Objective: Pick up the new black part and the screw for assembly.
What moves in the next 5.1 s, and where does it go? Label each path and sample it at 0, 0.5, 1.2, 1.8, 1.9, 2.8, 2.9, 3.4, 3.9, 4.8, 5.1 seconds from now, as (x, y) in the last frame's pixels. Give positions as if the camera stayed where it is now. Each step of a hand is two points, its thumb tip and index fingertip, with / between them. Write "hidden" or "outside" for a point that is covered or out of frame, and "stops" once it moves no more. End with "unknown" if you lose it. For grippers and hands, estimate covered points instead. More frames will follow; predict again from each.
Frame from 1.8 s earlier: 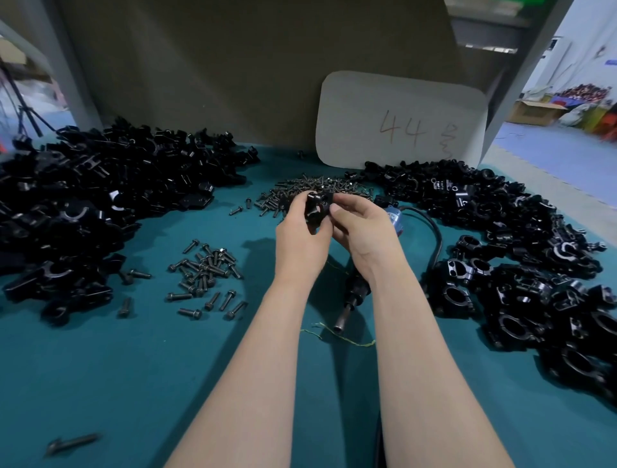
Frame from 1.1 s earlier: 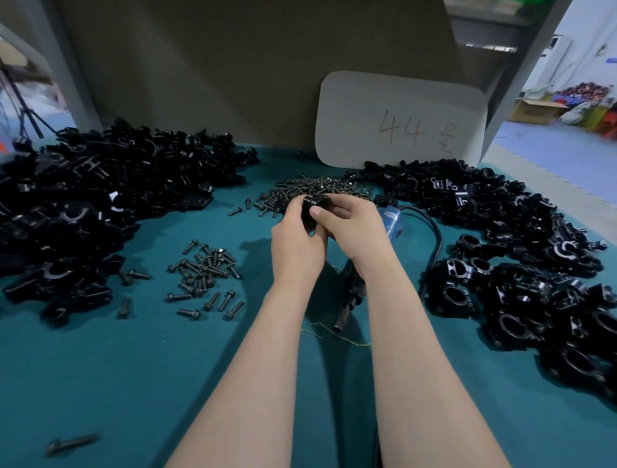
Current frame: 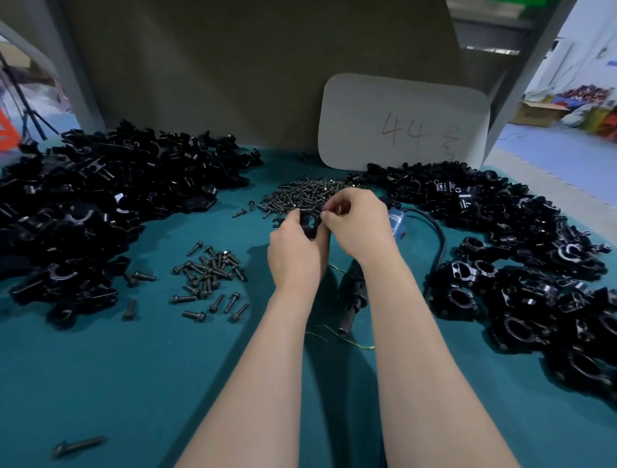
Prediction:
black metal clamp bracket: (306, 222) (308, 224) (304, 223) (287, 216) (289, 214) (288, 223) (287, 223) (282, 223) (284, 225) (287, 215) (286, 213)
dark metal screw: (319, 212) (318, 212) (307, 213) hidden hidden hidden hidden hidden hidden hidden hidden
left hand: (321, 215)/(311, 222) (325, 215)/(317, 229) (313, 217)/(302, 226) (287, 205)/(295, 207) (288, 202)/(303, 206) (289, 211)/(293, 217) (287, 210)/(292, 216) (278, 208)/(286, 214) (283, 210)/(288, 215) (300, 208)/(301, 212) (301, 205)/(302, 207)
right hand: (326, 210)/(322, 210) (326, 205)/(319, 202) (313, 205)/(316, 216) (329, 242)/(334, 220) (328, 241)/(330, 223) (321, 241)/(319, 224) (325, 237)/(324, 218) (312, 232)/(311, 230) (318, 223)/(317, 222) (311, 220)/(310, 219) (309, 206)/(310, 229)

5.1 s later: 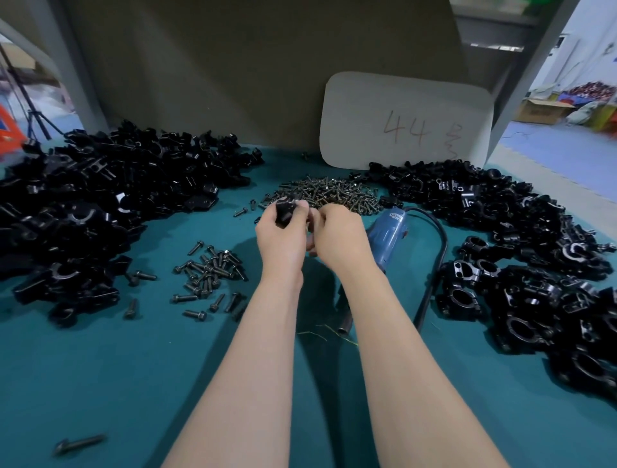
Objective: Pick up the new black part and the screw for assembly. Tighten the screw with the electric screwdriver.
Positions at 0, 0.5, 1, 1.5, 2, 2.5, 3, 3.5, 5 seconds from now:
black metal clamp bracket: (286, 212) (291, 215) (279, 214) (293, 208) (285, 205) (277, 219) (277, 226) (274, 228) (266, 230)
blue electric screwdriver: (383, 245) (383, 245) (383, 245) (392, 234) (409, 207) (406, 204) (416, 203) (421, 198) (409, 192)
left hand: (301, 203)/(302, 206) (305, 205)/(306, 207) (292, 205)/(291, 208) (293, 193)/(302, 194) (280, 183)/(290, 185) (293, 211)/(289, 213) (296, 213)/(284, 227) (291, 221)/(281, 229) (280, 225)/(270, 231)
right hand: (310, 205)/(311, 228) (321, 223)/(313, 220) (324, 202)/(339, 205) (378, 221)/(390, 229) (425, 174)/(414, 185) (433, 165)/(416, 179) (445, 165)/(432, 178) (441, 161)/(432, 175) (414, 163)/(423, 175)

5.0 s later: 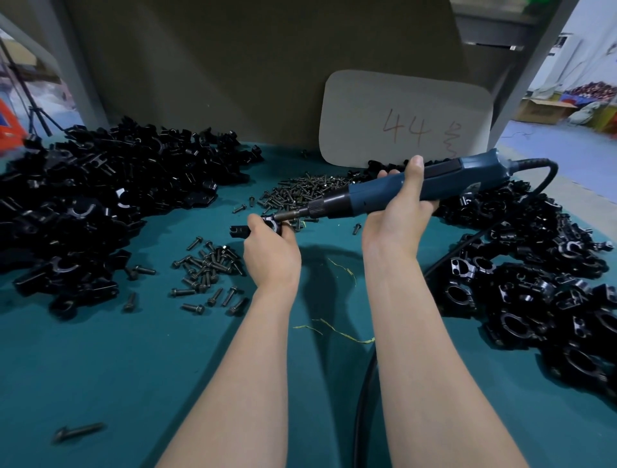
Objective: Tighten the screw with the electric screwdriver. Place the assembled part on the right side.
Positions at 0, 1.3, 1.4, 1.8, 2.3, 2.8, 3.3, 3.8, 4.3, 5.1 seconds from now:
black metal clamp bracket: (264, 227) (276, 229) (275, 228) (254, 216) (261, 214) (258, 218) (255, 219) (255, 218) (282, 239) (327, 272)
blue electric screwdriver: (405, 189) (412, 161) (426, 159) (426, 163) (418, 161) (405, 155) (402, 149) (396, 142) (413, 142) (402, 241)
left hand: (278, 222)/(268, 228) (293, 220)/(284, 235) (292, 218)/(283, 236) (265, 205)/(263, 213) (272, 204)/(271, 213) (269, 208)/(267, 218) (267, 209)/(266, 218) (267, 206)/(267, 219) (287, 217)/(295, 222) (331, 253)/(298, 259)
right hand: (411, 161)/(420, 173) (405, 136)/(416, 128) (425, 134)/(429, 129) (431, 133)/(434, 134) (414, 135)/(427, 135) (389, 133)/(412, 126) (377, 132)/(403, 125) (363, 126)/(389, 120) (376, 131)/(387, 112) (380, 218)/(417, 186)

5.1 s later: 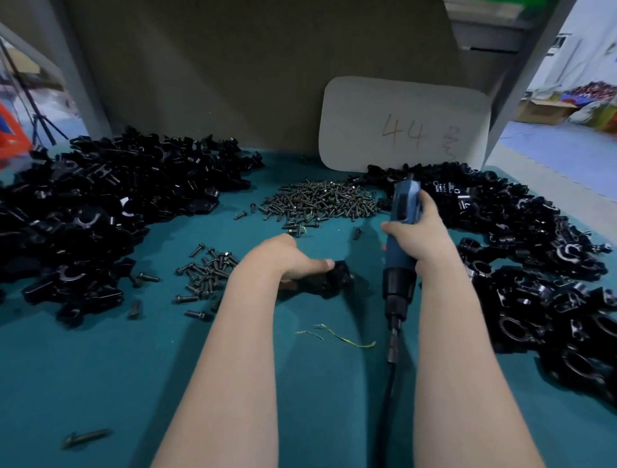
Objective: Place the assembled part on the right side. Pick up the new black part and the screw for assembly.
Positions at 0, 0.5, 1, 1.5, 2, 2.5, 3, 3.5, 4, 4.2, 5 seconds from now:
black metal clamp bracket: (328, 278) (326, 253) (484, 233) hidden hidden hidden hidden hidden hidden hidden hidden
blue electric screwdriver: (401, 246) (384, 264) (381, 251) stops
black metal clamp bracket: hidden hidden hidden hidden hidden (217, 192) (350, 177) (361, 190) (349, 183) (354, 184) (299, 228)
small black clamp cap: hidden hidden hidden hidden hidden hidden hidden (382, 200) (382, 199) (392, 189) (315, 222)
left hand: (332, 259)/(299, 265) (322, 235)/(326, 227) (483, 212)/(471, 206) (459, 216)/(465, 217) (161, 195)/(164, 186) (181, 188)/(181, 188) (340, 172)/(350, 168) (364, 180)/(356, 182) (355, 189)/(350, 183) (361, 184)/(367, 185) (317, 230)/(309, 213)
right hand: (380, 223)/(416, 191) (366, 232)/(392, 221) (493, 223)/(480, 252) (505, 214)/(505, 207) (215, 209)/(209, 200) (214, 189)/(218, 182) (357, 176)/(348, 160) (381, 206)/(384, 196) (384, 209)/(389, 205) (389, 186)/(394, 185) (320, 223)/(315, 217)

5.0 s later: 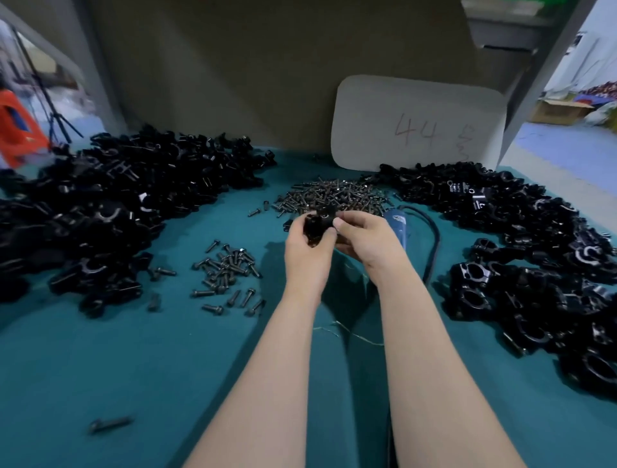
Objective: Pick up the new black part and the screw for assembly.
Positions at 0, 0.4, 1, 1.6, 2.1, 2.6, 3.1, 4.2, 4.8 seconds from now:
black metal clamp bracket: (313, 226) (314, 225) (314, 228) (261, 220) (261, 225) (276, 168) (277, 196) (290, 233) (292, 233)
small black clamp cap: (329, 220) (325, 220) (325, 221) (275, 221) (282, 212) (288, 204) (294, 196) hidden hidden
left hand: (331, 228)/(324, 211) (326, 220)/(315, 207) (328, 219)/(315, 211) (262, 210)/(272, 215) (266, 212)/(268, 217) (281, 157)/(274, 166) (280, 185)/(275, 196) (296, 219)/(304, 227) (297, 220)/(305, 230)
right hand: (334, 221)/(329, 214) (332, 225)/(326, 221) (334, 226)/(323, 225) (303, 194)/(317, 179) (322, 209)/(319, 202) (311, 189)/(319, 174) (311, 208)/(313, 197) (321, 262)/(320, 249) (337, 239)/(325, 244)

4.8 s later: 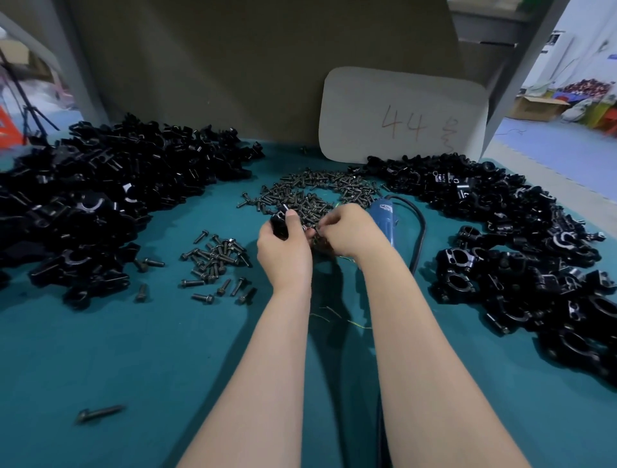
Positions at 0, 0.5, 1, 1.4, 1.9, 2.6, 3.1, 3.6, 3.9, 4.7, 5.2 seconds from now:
black metal clamp bracket: (281, 223) (298, 221) (307, 221) (298, 225) (304, 226) (300, 228) (301, 227) (304, 230) (282, 222) (293, 218) (276, 217)
dark metal screw: (317, 233) (309, 210) (314, 218) (324, 204) (311, 212) (305, 216) (307, 215) (307, 216) hidden hidden hidden
dark metal screw: hidden hidden hidden hidden hidden hidden hidden hidden (332, 216) (309, 205) (301, 218)
left hand: (287, 209)/(294, 219) (308, 214)/(293, 211) (319, 229)/(302, 207) (308, 209)/(302, 217) (316, 213)/(314, 226) (310, 211)/(310, 230) (311, 214)/(305, 229) (313, 220)/(312, 240) (287, 207)/(293, 216) (288, 206)/(296, 209) (288, 204)/(283, 207)
right hand: (326, 229)/(315, 233) (306, 202)/(319, 228) (304, 219)/(321, 236) (328, 201)/(328, 197) (314, 204)/(315, 204) (304, 206)/(304, 210) (309, 206)/(310, 208) (303, 200)/(316, 209) (332, 206)/(327, 212) (314, 202)/(308, 199) (304, 214)/(304, 214)

